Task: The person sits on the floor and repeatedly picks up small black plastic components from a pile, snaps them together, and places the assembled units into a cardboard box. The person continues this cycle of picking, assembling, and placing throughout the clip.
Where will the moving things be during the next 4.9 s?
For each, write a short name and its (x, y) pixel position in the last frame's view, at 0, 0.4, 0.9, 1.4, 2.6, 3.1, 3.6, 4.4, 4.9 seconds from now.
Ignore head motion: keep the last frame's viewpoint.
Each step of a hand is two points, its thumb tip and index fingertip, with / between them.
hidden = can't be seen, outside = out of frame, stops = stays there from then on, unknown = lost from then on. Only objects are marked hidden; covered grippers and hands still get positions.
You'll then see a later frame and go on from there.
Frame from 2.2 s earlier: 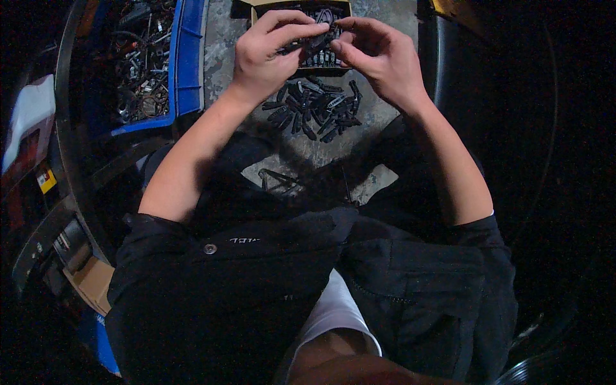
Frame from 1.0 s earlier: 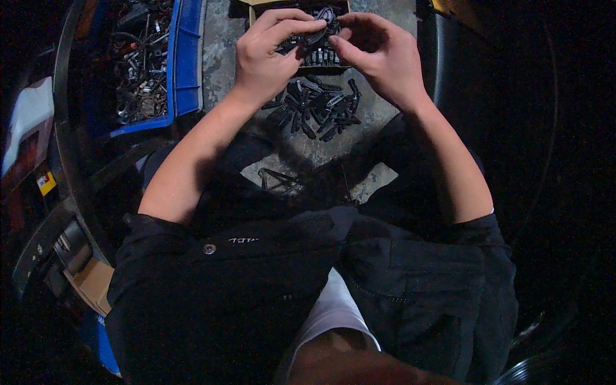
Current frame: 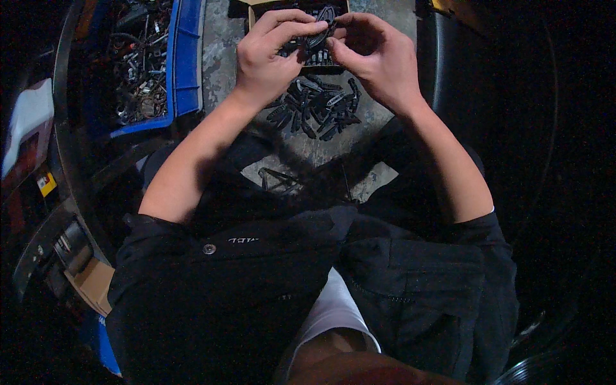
black plastic clip: (321, 28) (318, 32) (324, 24) (325, 25) (314, 66) (319, 96) (330, 87) (345, 45) (349, 43)
left hand: (307, 42)/(322, 24) (311, 44)/(321, 15) (308, 41)/(310, 19) (312, 40)/(318, 17) (313, 58)/(308, 47) (319, 94)/(315, 83) (319, 97)/(313, 88) (304, 138)/(304, 124) (306, 133)/(309, 124)
right hand: (332, 43)/(336, 23) (341, 39)/(345, 18) (342, 35)/(337, 15) (343, 38)/(339, 17) (320, 78)/(325, 60) (332, 111)/(335, 100) (342, 92)/(336, 80) (349, 44)/(345, 41) (353, 41)/(348, 37)

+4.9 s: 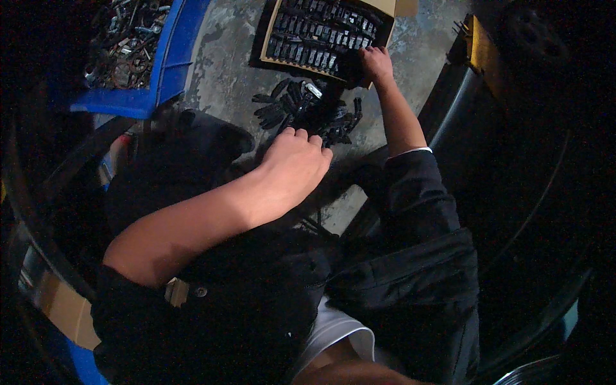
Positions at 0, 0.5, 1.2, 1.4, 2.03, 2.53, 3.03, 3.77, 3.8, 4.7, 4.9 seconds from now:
black plastic clip: (362, 58) (289, 50) (338, 61) hidden hidden hidden hidden hidden hidden hidden hidden
black plastic clip: hidden hidden hidden hidden hidden hidden (320, 91) (384, 100) (389, 100) (412, 110) (408, 110)
left hand: (309, 166)/(314, 156) (309, 171)/(313, 160) (301, 171)/(306, 156) (305, 171)/(309, 160) (310, 171)/(314, 159) (306, 175)/(312, 162) (303, 168)/(306, 154) (373, 109)/(390, 86) (377, 106)/(391, 83) (403, 126)/(414, 97) (399, 124)/(414, 98)
right hand: (366, 57)/(363, 51) (289, 59)/(289, 54) (331, 61)/(334, 55) (352, 100)/(355, 96) (311, 87)/(314, 74) (300, 84)/(302, 71) (311, 96)/(319, 86) (393, 118)/(389, 95) (396, 118)/(393, 93) (436, 124)/(419, 107) (433, 123)/(415, 105)

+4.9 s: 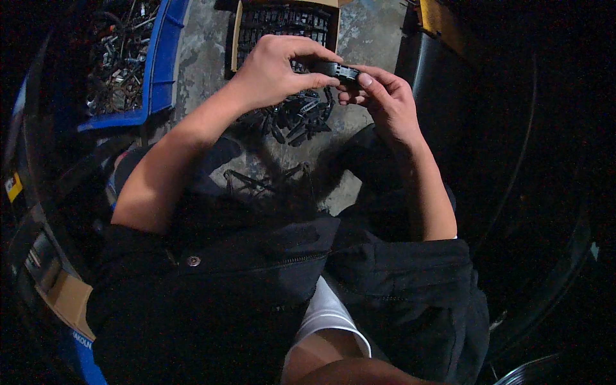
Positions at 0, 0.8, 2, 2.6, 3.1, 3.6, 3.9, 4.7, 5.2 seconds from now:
black plastic clip: (336, 71) (323, 65) (262, 67) hidden hidden hidden hidden hidden hidden
black plastic clip: hidden hidden hidden hidden hidden (319, 100) (331, 96) (327, 89) (310, 87)
left hand: (328, 83)/(335, 60) (306, 71)/(312, 56) (262, 73)/(262, 67) (299, 107)/(300, 100) (310, 98)/(315, 95) (312, 104)/(311, 97) (321, 106)/(318, 98) (313, 97)/(317, 79) (313, 95)/(316, 83)
right hand: (361, 76)/(346, 68) (341, 71)/(339, 58) (334, 131)/(327, 124) (339, 139)/(335, 123) (357, 132)/(353, 126) (361, 120)/(354, 112) (354, 115)/(349, 96) (343, 100)/(345, 85) (347, 103)/(353, 84)

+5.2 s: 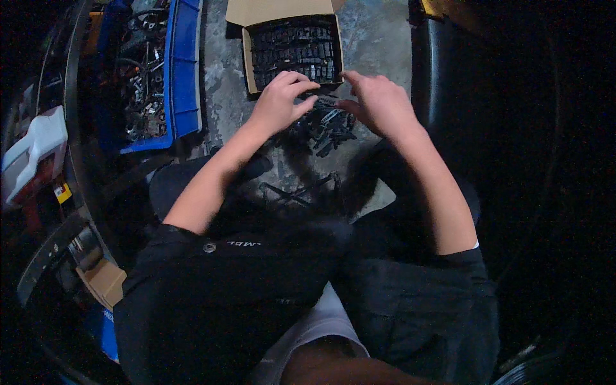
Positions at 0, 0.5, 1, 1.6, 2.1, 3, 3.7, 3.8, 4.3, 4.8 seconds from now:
black plastic clip: (310, 90) (324, 65) hidden hidden hidden hidden hidden hidden hidden hidden
left hand: (314, 98)/(315, 86) (322, 69)/(323, 63) (324, 63)/(325, 59) (323, 118)/(319, 112) (324, 124)/(320, 117) (291, 107)/(295, 104) (290, 111)/(293, 94) (291, 113)/(295, 96) (299, 110)/(299, 95) (297, 115)/(295, 102)
right hand: (347, 99)/(351, 78) (382, 96)/(387, 71) (381, 111)/(384, 86) (378, 109)/(379, 90) (374, 114)/(377, 93) (326, 111)/(317, 90) (314, 114)/(315, 93) (313, 113)/(313, 93) (315, 111)/(317, 96) (307, 118)/(306, 102)

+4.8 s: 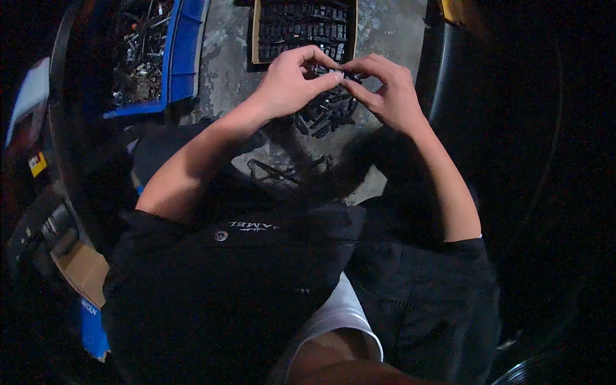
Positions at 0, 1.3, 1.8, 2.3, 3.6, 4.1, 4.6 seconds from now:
black plastic clip: (342, 74) (330, 60) (331, 62) (326, 60) hidden hidden hidden
black plastic clip: hidden hidden hidden hidden (348, 101) (327, 72) (348, 49)
left hand: (336, 80)/(332, 67) (287, 123)/(287, 101) (291, 124)/(291, 102) (295, 126)/(296, 105) (303, 119)/(304, 99) (310, 75)/(319, 42) (341, 59)/(342, 39)
right hand: (347, 84)/(348, 68) (328, 64)/(329, 58) (329, 63)/(332, 60) (324, 63)/(326, 59) (347, 102)/(351, 95) (337, 69)/(341, 76) (378, 43)/(363, 48)

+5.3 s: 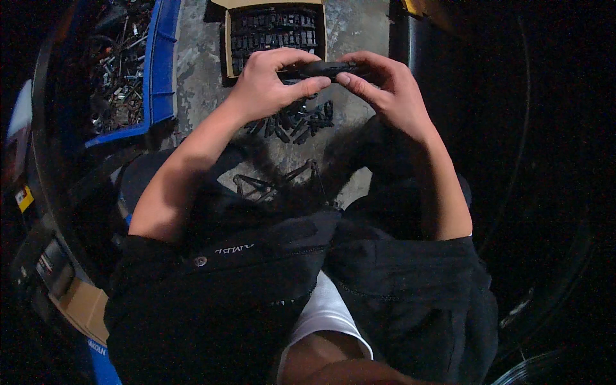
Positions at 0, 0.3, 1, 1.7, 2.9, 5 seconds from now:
black plastic clip: (325, 68) (309, 72) (307, 68) (303, 79) (311, 60) (325, 67)
left hand: (320, 85)/(316, 63) (315, 83)/(307, 66) (311, 74)/(301, 70) (303, 72)/(295, 81) (307, 69)/(305, 48) (310, 77)/(306, 71)
right hand: (340, 81)/(342, 64) (334, 81)/(329, 61) (332, 78)/(324, 63) (328, 84)/(315, 70) (322, 75)/(322, 62) (309, 90)/(321, 67)

